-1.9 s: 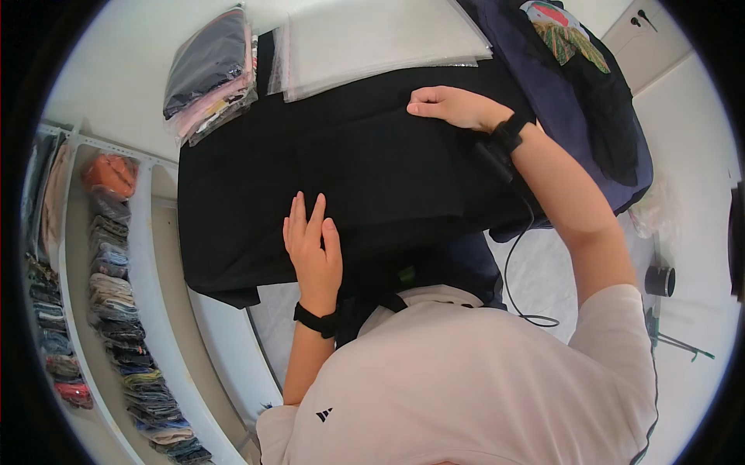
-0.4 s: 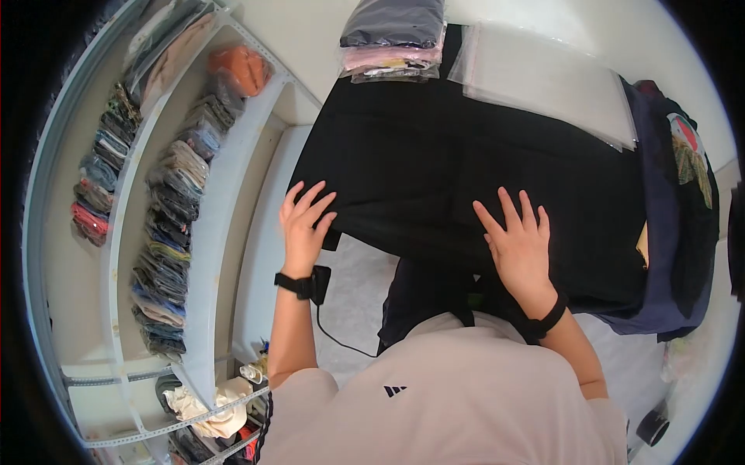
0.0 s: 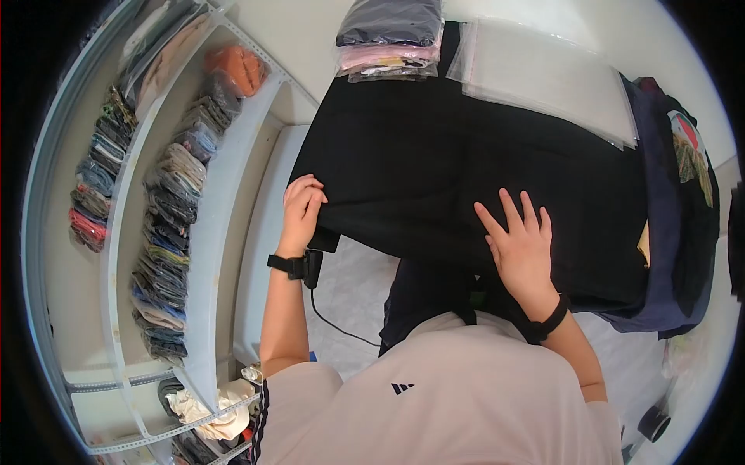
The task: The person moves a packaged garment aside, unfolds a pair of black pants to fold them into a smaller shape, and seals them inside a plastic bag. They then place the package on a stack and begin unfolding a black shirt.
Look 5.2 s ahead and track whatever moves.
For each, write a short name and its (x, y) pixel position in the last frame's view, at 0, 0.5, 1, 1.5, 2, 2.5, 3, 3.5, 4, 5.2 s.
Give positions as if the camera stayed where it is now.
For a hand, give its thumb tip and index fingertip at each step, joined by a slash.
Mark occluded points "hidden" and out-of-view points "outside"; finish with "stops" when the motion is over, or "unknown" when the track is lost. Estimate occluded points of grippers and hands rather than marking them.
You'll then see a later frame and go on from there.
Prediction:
black pants: (448, 180) (448, 180) (524, 165) (521, 196) (527, 197) (528, 195) (524, 196) (526, 194) (534, 211) (560, 224)
left hand: (322, 194)/(322, 199) (306, 200)/(316, 205) (518, 188)/(518, 164) (490, 302)/(506, 296) (502, 270)/(503, 244) (506, 263)/(501, 245) (494, 229)/(505, 189) (477, 174)/(473, 166) (481, 226)/(486, 180) (503, 225)/(494, 209)

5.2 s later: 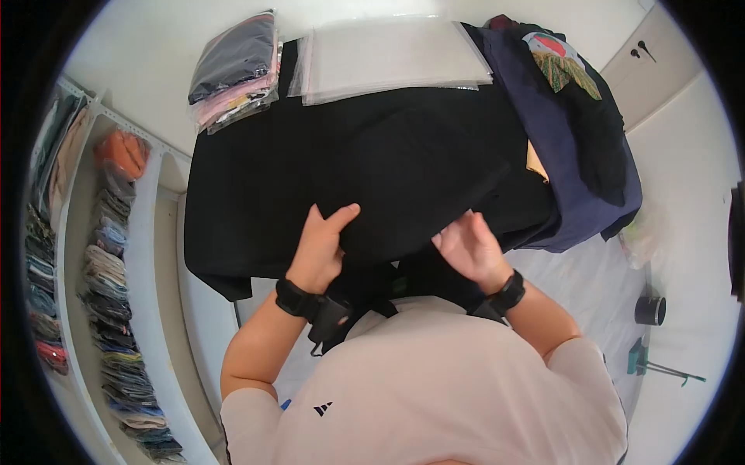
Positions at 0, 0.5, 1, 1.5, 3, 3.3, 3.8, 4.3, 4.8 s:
black pants: (413, 180) (454, 167) (484, 184) (486, 187) (530, 220) (468, 225) (459, 229) (452, 215) (433, 193)
clear plastic bag: hidden hidden (393, 53) (398, 50) (409, 116) (424, 102) (430, 112) (405, 119) (397, 113)
left hand: (356, 206)/(348, 196) (287, 133)/(273, 109) (309, 90)/(312, 92) (325, 82)/(315, 88) (417, 208)/(412, 173) (390, 172)/(416, 136) (378, 196)/(416, 158) (379, 215)/(417, 183) (372, 221)/(400, 190)
right hand: (482, 209)/(443, 190) (502, 178)/(482, 165) (533, 191)/(516, 183) (534, 193)/(516, 185) (579, 229)/(560, 213) (517, 217)/(494, 213) (499, 196)/(478, 203) (488, 175)/(471, 184) (472, 205)/(455, 184)

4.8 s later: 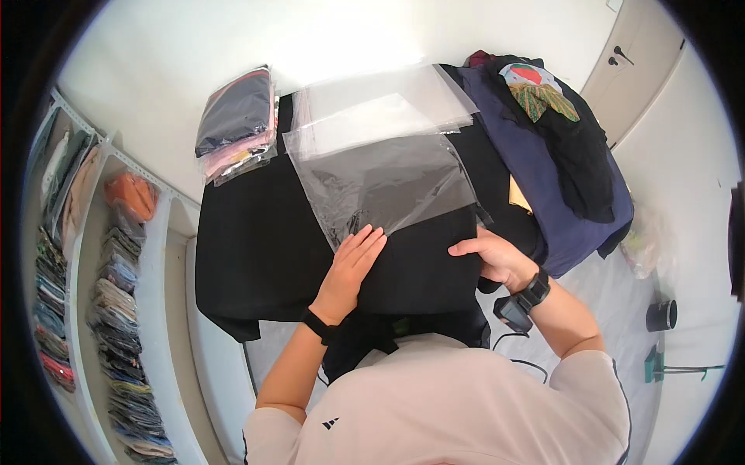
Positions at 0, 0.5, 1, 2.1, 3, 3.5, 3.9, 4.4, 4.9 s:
black pants: (417, 238) (409, 229) (387, 215) (360, 206) (414, 181) (417, 174) (409, 157) (390, 164) (373, 163)
clear plastic bag: (378, 169) (351, 177) (332, 175) (357, 181) (407, 180) (424, 188) (430, 187) (412, 196) (395, 199)
left hand: (364, 267)/(385, 238) (363, 264)/(398, 242) (341, 267)/(371, 249) (321, 262)/(317, 274) (407, 258)/(398, 269) (443, 286)/(433, 294) (424, 284)/(411, 295) (389, 288)/(375, 301) (363, 293)/(354, 304)
right hand: (453, 247)/(437, 228) (443, 206)/(432, 193) (417, 193)/(404, 185) (396, 201)/(391, 199) (437, 172)/(434, 174) (431, 175)/(436, 179) (419, 168)/(407, 167) (400, 173)/(390, 176) (389, 162)/(379, 161)

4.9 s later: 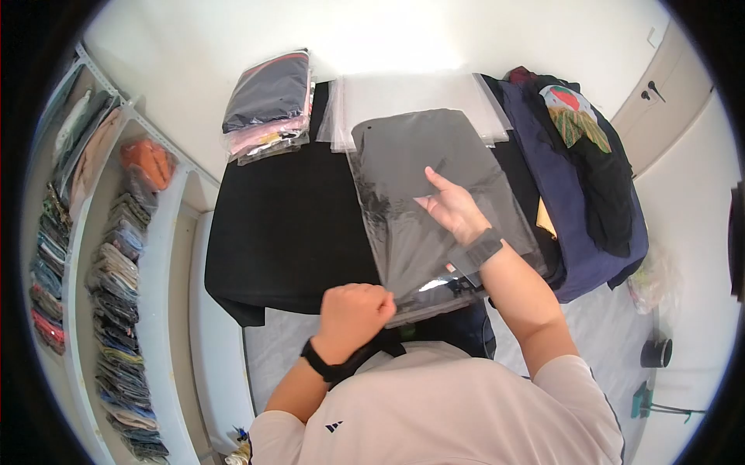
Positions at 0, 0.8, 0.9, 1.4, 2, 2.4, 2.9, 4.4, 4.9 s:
black pants: (421, 169) (420, 166) (423, 175) (423, 175) (423, 175) (423, 208) (420, 215) (410, 218) (397, 221)
clear plastic bag: (433, 207) (427, 214) (427, 215) (423, 232) (423, 232) (418, 248) (416, 231) (408, 217) (401, 219)
left hand: (387, 297)/(377, 307) (385, 284)/(381, 297) (383, 284)/(379, 297) (329, 249)/(336, 273) (319, 276)/(321, 265) (351, 288)/(361, 269) (336, 265)/(350, 270) (327, 236)/(334, 259) (390, 257)/(401, 219)
right hand: (428, 167)/(417, 165) (412, 182)/(409, 186) (412, 194)/(409, 194) (515, 209)/(514, 230) (510, 259)/(509, 246) (497, 271)/(487, 259) (504, 256)/(494, 260) (427, 255)/(429, 223) (412, 247)/(415, 213)

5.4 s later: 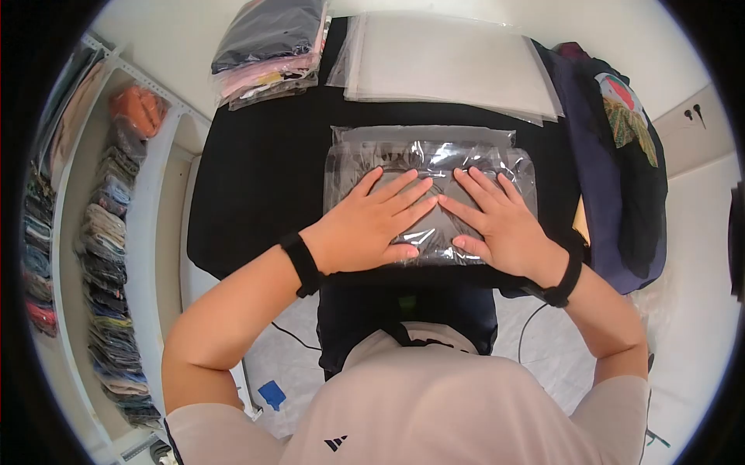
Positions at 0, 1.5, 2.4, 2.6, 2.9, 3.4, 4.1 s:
black pants: (428, 202) (422, 191) (430, 193) (427, 192) (431, 187) (445, 197) (401, 133)
clear plastic bag: (428, 198) (422, 185) (433, 191) (430, 193) (434, 187) (451, 205) (405, 133)
right hand: (457, 241)/(445, 199) (475, 207)/(450, 176) (515, 225)/(509, 197) (512, 226)/(506, 197) (511, 226)/(504, 196) (575, 204)/(529, 177) (488, 181)/(487, 163)

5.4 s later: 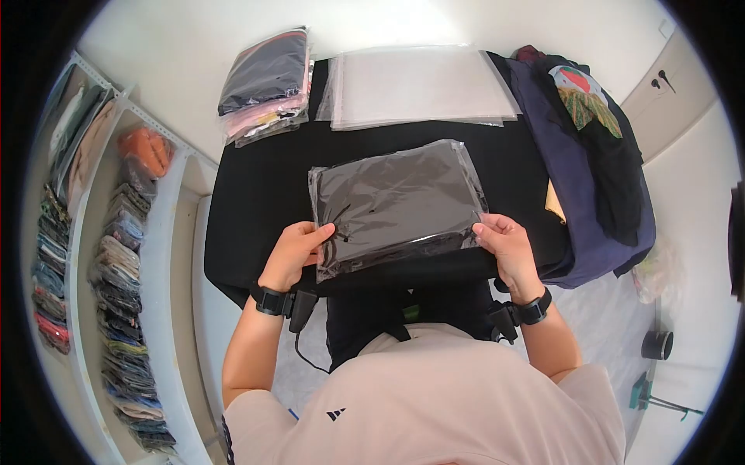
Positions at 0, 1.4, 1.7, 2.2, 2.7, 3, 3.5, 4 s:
black pants: (398, 207) (241, 28) (247, 60) (249, 60) (249, 55) (252, 51) (268, 50) (268, 50)
clear plastic bag: (398, 207) (241, 28) (247, 60) (249, 60) (249, 55) (252, 51) (268, 50) (268, 50)
left hand: (332, 224)/(326, 239) (211, 78)/(214, 71) (243, 79)/(245, 77) (247, 80)/(252, 75) (236, 75)/(247, 101) (280, 70)/(267, 52) (308, 87)/(295, 66) (371, 214)/(356, 222)

